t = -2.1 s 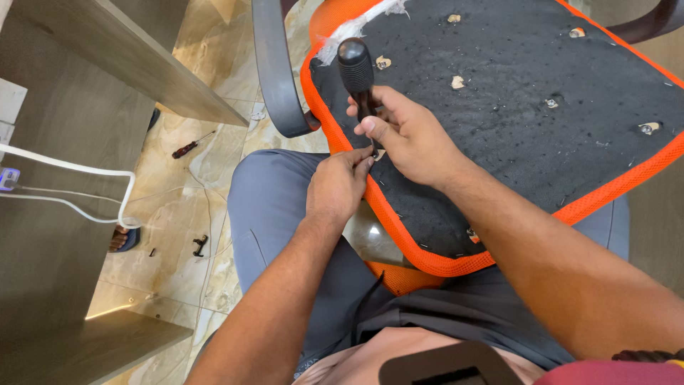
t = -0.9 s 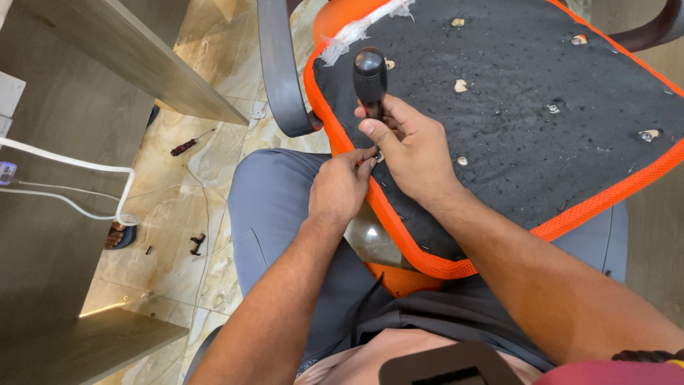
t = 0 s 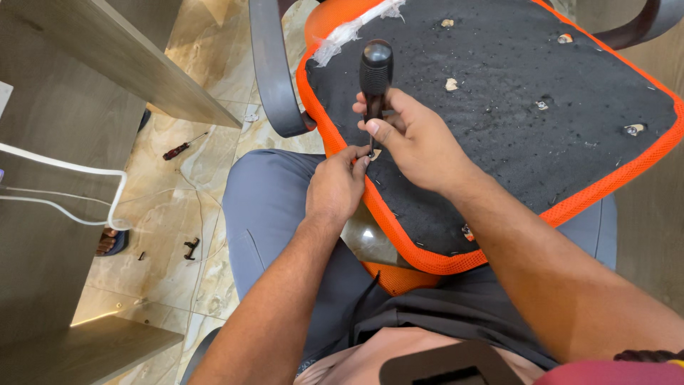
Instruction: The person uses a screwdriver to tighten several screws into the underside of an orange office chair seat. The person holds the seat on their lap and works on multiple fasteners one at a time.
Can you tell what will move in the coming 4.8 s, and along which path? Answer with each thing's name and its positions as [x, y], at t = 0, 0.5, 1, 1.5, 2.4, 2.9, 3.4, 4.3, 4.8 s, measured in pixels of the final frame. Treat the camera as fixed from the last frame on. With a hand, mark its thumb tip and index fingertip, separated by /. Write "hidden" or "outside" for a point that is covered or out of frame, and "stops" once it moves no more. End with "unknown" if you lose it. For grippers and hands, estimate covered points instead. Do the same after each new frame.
orange chair seat with black underside: [481, 118] [472, 117] [491, 127] [482, 132] [446, 177] [458, 176] [456, 177] [444, 155] [406, 162]
large black-handled screwdriver: [374, 101] [395, 100] [508, 104] [487, 113] [426, 156] [412, 162] [411, 167] [385, 165] [375, 172]
small dark screw: [372, 155] [358, 160] [376, 236] stops
left hand: [366, 160]/[366, 152] [354, 160]/[329, 153] [361, 147]/[320, 149] [361, 142]/[358, 165] [347, 154]/[348, 157] [349, 151]/[354, 155] [348, 151]/[354, 156] [333, 141]/[315, 152] [328, 106]/[316, 102]
right hand: [371, 125]/[362, 99] [373, 121]/[388, 101] [510, 90]/[501, 95] [484, 100]/[478, 102] [417, 154]/[416, 157] [397, 163]/[404, 161] [394, 168]/[406, 162] [374, 181]/[382, 164] [368, 189]/[368, 175]

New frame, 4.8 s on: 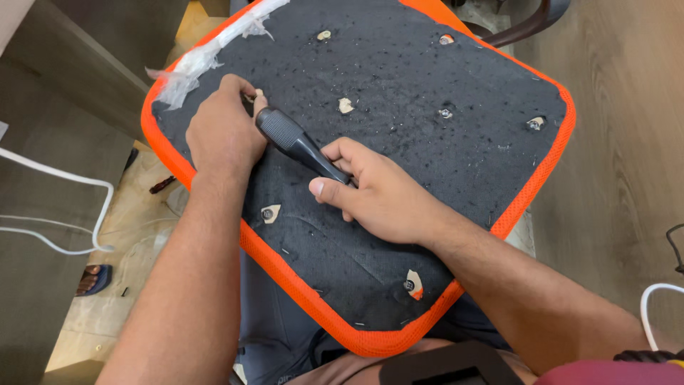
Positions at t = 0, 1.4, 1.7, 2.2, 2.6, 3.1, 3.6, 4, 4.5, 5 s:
orange chair seat with black underside: [366, 155] [365, 157] [366, 155] [379, 161] [378, 161] [373, 158] stops
large black-handled screwdriver: [324, 167] [345, 64] [347, 56] [359, 59] [352, 71] [356, 51] [351, 52] [365, 28] stops
left hand: [261, 99]/[247, 97] [221, 65]/[176, 74] [217, 84]/[178, 97] [216, 118]/[173, 135] [276, 119]/[279, 101] [339, 94]/[324, 73] [315, 99]/[326, 78] [317, 69]/[319, 58] [337, 88]/[333, 83] [349, 83]/[341, 82]
right hand: [316, 189]/[317, 174] [351, 76]/[358, 77] [351, 72]/[355, 73] [354, 78]/[358, 72] [344, 98]/[355, 84] [351, 82]/[354, 32] [354, 85]/[364, 40] [373, 88]/[357, 63] [375, 103]/[356, 80] [347, 106]/[346, 77]

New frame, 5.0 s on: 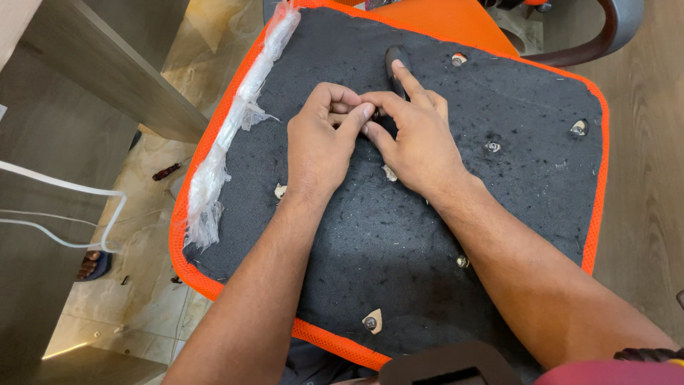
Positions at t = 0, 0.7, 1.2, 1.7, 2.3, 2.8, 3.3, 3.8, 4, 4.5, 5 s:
small dark screw: [374, 112] [381, 106] [386, 103] [392, 72] [345, 66] [338, 68] [334, 74] [332, 78] [331, 79] [331, 74] [331, 69]
left hand: [367, 108]/[357, 106] [371, 127]/[358, 92] [358, 119]/[326, 77] [349, 118]/[337, 78] [347, 122]/[328, 83] stops
right hand: [365, 131]/[362, 99] [387, 106]/[378, 87] [385, 107]/[389, 89] [389, 83]/[396, 68] [343, 73]/[349, 57] [338, 72]/[343, 61] [336, 77]/[337, 68] [334, 78]/[336, 69] [334, 73]/[336, 65] [331, 75]/[333, 64] [331, 75]/[330, 63]

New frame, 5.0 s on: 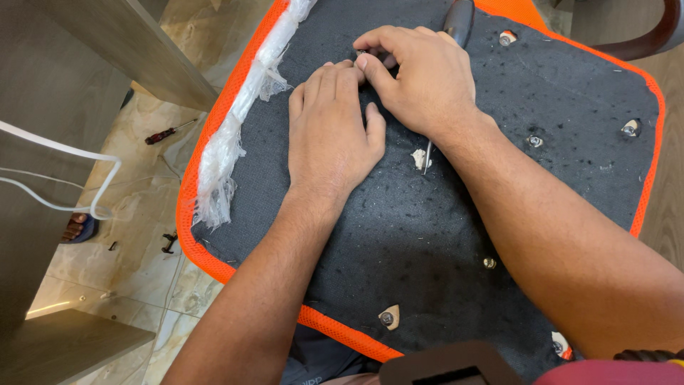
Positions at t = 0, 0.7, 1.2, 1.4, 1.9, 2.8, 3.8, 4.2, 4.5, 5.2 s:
large black-handled screwdriver: [457, 30] [457, 30] [457, 30] [457, 30] [457, 30] [483, 64] [451, 14] outside outside outside
left hand: [373, 110]/[358, 73] [373, 109]/[358, 73] [371, 107]/[355, 72] [364, 89]/[351, 55] [359, 61]/[358, 48] [361, 58]/[352, 53] [359, 64]/[364, 50] [362, 64]/[358, 52] [365, 71]/[356, 48] [364, 67]/[355, 58]
right hand: [362, 60]/[361, 45] [361, 60]/[366, 49] [360, 60]/[366, 49] [362, 58]/[359, 45] [403, 76]/[420, 19] [480, 24]/[445, 25] [441, 25]/[412, 39] [421, 20]/[407, 6] [402, 25]/[397, 6] [398, 32]/[394, 4]

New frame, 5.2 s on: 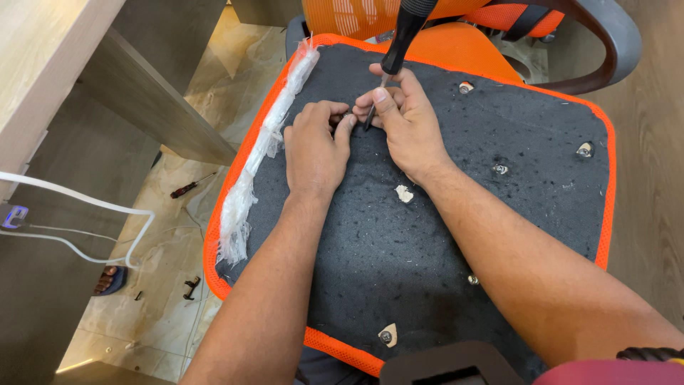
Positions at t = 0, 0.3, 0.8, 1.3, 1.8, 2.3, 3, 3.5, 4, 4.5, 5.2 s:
large black-handled screwdriver: [392, 62] [392, 62] [387, 61] [389, 64] [389, 66] [389, 67] [396, 58] [367, 107] [383, 90] [391, 85] [363, 106]
left hand: [353, 119]/[345, 113] [353, 121]/[342, 106] [349, 121]/[343, 113] [350, 121]/[352, 110] [351, 126]/[353, 110] [354, 127]/[361, 112] [356, 128]/[354, 112] [360, 124]/[353, 111] [357, 128]/[351, 115] [357, 130]/[346, 114] [357, 120]/[345, 116]
right hand: [377, 90]/[373, 68] [377, 90]/[373, 70] [385, 89]/[375, 80] [392, 78]/[378, 93] [391, 81]/[378, 93] [390, 81]/[378, 94] [393, 80]/[377, 83] [352, 136]/[346, 147] [360, 114]/[353, 123] [366, 109]/[360, 111] [352, 140]/[348, 146]

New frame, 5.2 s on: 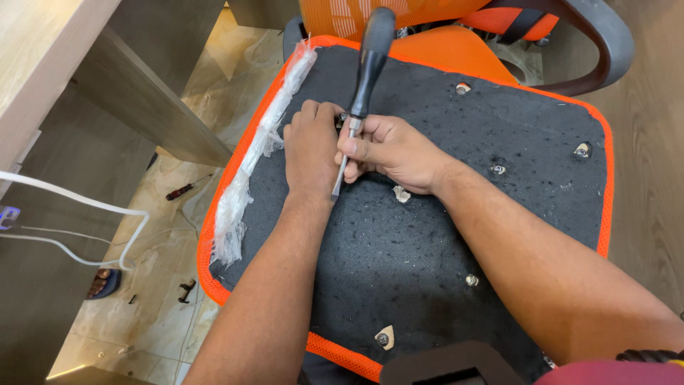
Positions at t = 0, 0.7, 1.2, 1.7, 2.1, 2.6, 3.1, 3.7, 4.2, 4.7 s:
large black-handled screwdriver: [359, 107] [373, 97] [417, 73] [390, 69] [392, 70] [387, 72] [388, 72] [390, 73] [394, 73] [396, 71]
left hand: [353, 121]/[342, 117] [348, 119]/[340, 118] [346, 127]/[340, 102] [349, 121]/[334, 114] [345, 123]/[336, 114] [344, 121]/[338, 115] [343, 123]/[345, 114] [348, 125]/[337, 114] [347, 122]/[341, 117] [346, 124]/[344, 115]
right hand: [348, 140]/[344, 146] [355, 127]/[348, 130] [387, 92]/[384, 95] [387, 98]/[380, 107] [389, 98]/[380, 106] [386, 99]/[377, 106] [389, 101]/[378, 108] [389, 100]/[379, 108] stops

